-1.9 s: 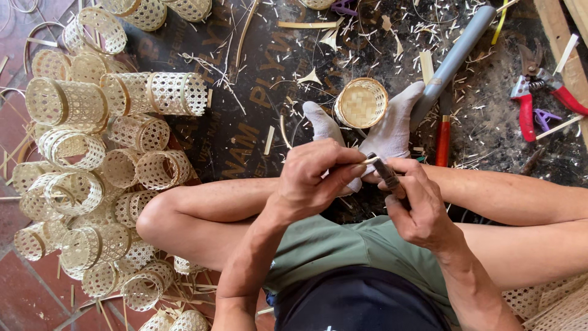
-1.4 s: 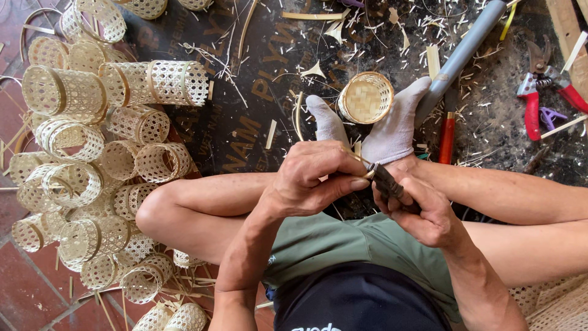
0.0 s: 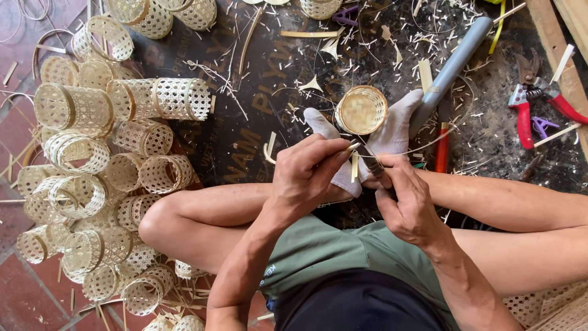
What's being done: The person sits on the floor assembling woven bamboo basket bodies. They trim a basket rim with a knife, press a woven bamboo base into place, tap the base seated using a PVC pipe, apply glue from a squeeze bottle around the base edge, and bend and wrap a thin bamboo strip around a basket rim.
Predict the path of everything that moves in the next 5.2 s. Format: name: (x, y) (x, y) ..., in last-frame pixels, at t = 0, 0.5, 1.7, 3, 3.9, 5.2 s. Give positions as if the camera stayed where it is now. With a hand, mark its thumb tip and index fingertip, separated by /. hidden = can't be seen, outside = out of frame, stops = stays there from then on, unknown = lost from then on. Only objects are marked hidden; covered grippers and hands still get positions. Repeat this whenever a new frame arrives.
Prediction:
woven bamboo basket: (361, 110) (361, 110) (361, 110) (361, 110) (356, 109) (346, 109)
small black and pink cutters: (373, 164) (372, 177) hidden (504, 145) stops
thin curved bamboo strip: (271, 156) (280, 139) (284, 131) (379, 129) (360, 116) hidden
left hand: (346, 155)/(347, 144) (348, 174)/(346, 167) (286, 166)/(285, 164) (350, 176)/(353, 167) (341, 127)/(330, 131) (335, 129)/(336, 123)
right hand: (380, 188)/(373, 173) (382, 208)/(368, 184) (425, 176)/(429, 162) (394, 181)/(397, 173) (360, 153)/(363, 144) (348, 152)/(351, 141)

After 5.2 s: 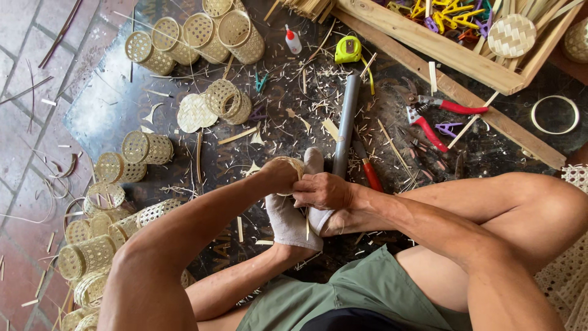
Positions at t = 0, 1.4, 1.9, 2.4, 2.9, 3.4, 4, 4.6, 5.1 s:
thin curved bamboo strip: hidden hidden (301, 187) (305, 170) (314, 180) hidden hidden hidden hidden
left hand: (298, 186)/(299, 181) (292, 183)/(296, 173) (289, 197)/(290, 185) (295, 198)/(287, 188) (299, 207)/(293, 204) (301, 211)/(296, 206) (296, 204)/(299, 193) (296, 204)/(295, 195) (297, 202)/(295, 189)
right hand: (298, 206)/(295, 196) (301, 203)/(301, 194) (310, 190)/(307, 187) (311, 199)/(305, 193) (323, 213)/(314, 198) (314, 202)/(311, 195) (301, 185)/(301, 182) (324, 182)/(328, 179) (322, 175)/(326, 174)

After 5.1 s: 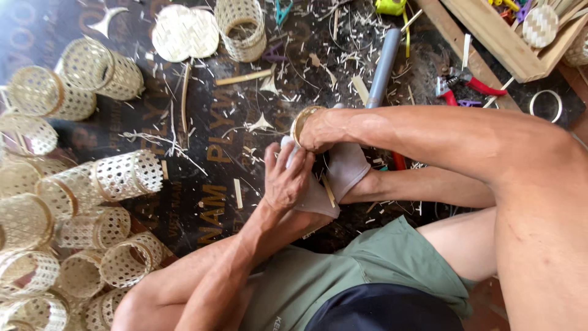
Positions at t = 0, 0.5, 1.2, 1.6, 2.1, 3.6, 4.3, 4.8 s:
woven bamboo basket: (309, 127) (308, 125) (315, 130) (319, 137) (318, 148) (321, 149) (322, 142) (322, 138)
gray PVC pipe: (383, 70) (383, 70) (383, 70) (375, 90) (373, 109) (361, 143) (309, 112) (324, 136)
left hand: (308, 167)/(311, 153) (306, 159)/(310, 148) (317, 165)/(310, 146) (331, 170)/(300, 120) (334, 181)/(299, 137) (336, 179)/(303, 140) (336, 173)/(305, 132) (336, 167)/(303, 121)
right hand: (319, 141)/(322, 140) (307, 137)/(310, 137) (407, 65)/(401, 59) (380, 76)/(397, 55) (356, 175)/(350, 152) (408, 190)/(420, 171) (342, 151)/(342, 126) (380, 167)/(383, 141)

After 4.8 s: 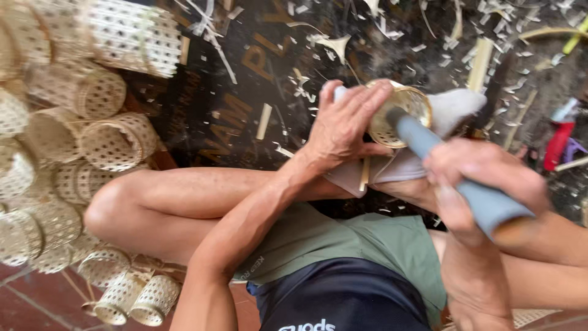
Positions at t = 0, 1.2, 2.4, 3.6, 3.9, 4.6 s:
woven bamboo basket: (398, 114) (390, 113) (396, 111) (396, 110) (397, 112) (387, 123)
gray PVC pipe: (455, 173) (498, 190) (457, 160) (487, 171) (471, 180) (454, 170)
left hand: (390, 154)/(389, 82) (388, 151)/(376, 91) (391, 151)/(382, 87) (388, 151)/(380, 87) (391, 156)/(382, 93) (383, 162)/(369, 104)
right hand: (479, 226)/(511, 203) (485, 234)/(522, 209) (455, 185)/(476, 161) (485, 205)/(512, 177) (453, 176)/(445, 162) (452, 199)/(467, 177)

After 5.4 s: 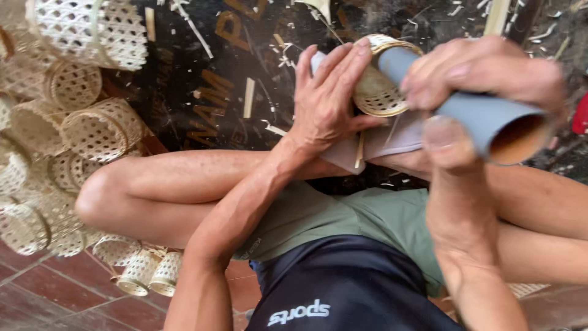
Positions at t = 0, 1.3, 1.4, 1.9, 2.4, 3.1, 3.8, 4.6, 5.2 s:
woven bamboo basket: (386, 76) (456, 169) (451, 167) (395, 85) (391, 84) (388, 72) (383, 86) (385, 77) (384, 70)
gray PVC pipe: (459, 103) outside outside (491, 164) (449, 176) (510, 165) (403, 159) (536, 103) (536, 103)
left hand: (386, 118)/(365, 50) (423, 233)/(405, 196) (422, 229)/(403, 187) (362, 116)/(406, 35) (375, 70)/(389, 44) (378, 48)/(394, 26) (360, 70)/(362, 51) (371, 58)/(369, 33) (371, 50)/(374, 33)
right hand: (431, 148)/(455, 118) (513, 151)/(535, 118) (567, 153)/outside (569, 265)/(573, 244) (548, 286)/(496, 225) outside/(556, 189) (439, 210)/(420, 186) (509, 24)/(524, 23) (408, 31)/(423, 49)

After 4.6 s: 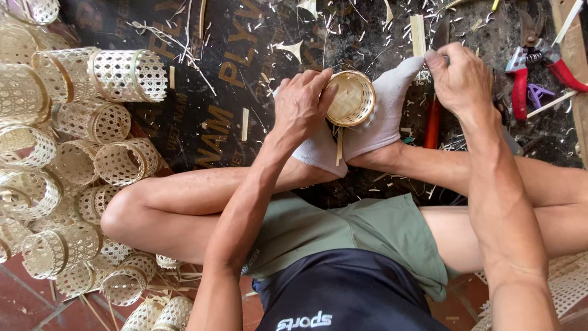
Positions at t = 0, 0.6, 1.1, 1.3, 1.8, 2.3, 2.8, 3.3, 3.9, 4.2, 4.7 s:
woven bamboo basket: (348, 98) (348, 96) (345, 94) (346, 96) (372, 87) (358, 118) (355, 138) (337, 195) (363, 216) (372, 235) (365, 256)
left hand: (334, 85)/(330, 70) (334, 82)/(334, 70) (322, 77)/(321, 64) (315, 108)/(322, 76) (315, 104)/(319, 81) (315, 129)/(314, 104) (308, 154)/(313, 140) (298, 145)/(344, 130) (304, 161)/(367, 158) (303, 165)/(374, 162) (309, 163)/(384, 165)
right hand: (433, 55)/(446, 54) (359, 67)/(373, 78) (368, 76)/(374, 67) (365, 119)/(369, 93) (422, 94)/(398, 90) (384, 115)/(364, 121) (394, 120)/(376, 122) (333, 244)/(341, 223) (391, 265)/(395, 260) (410, 287)/(409, 285) (407, 312)/(422, 290)

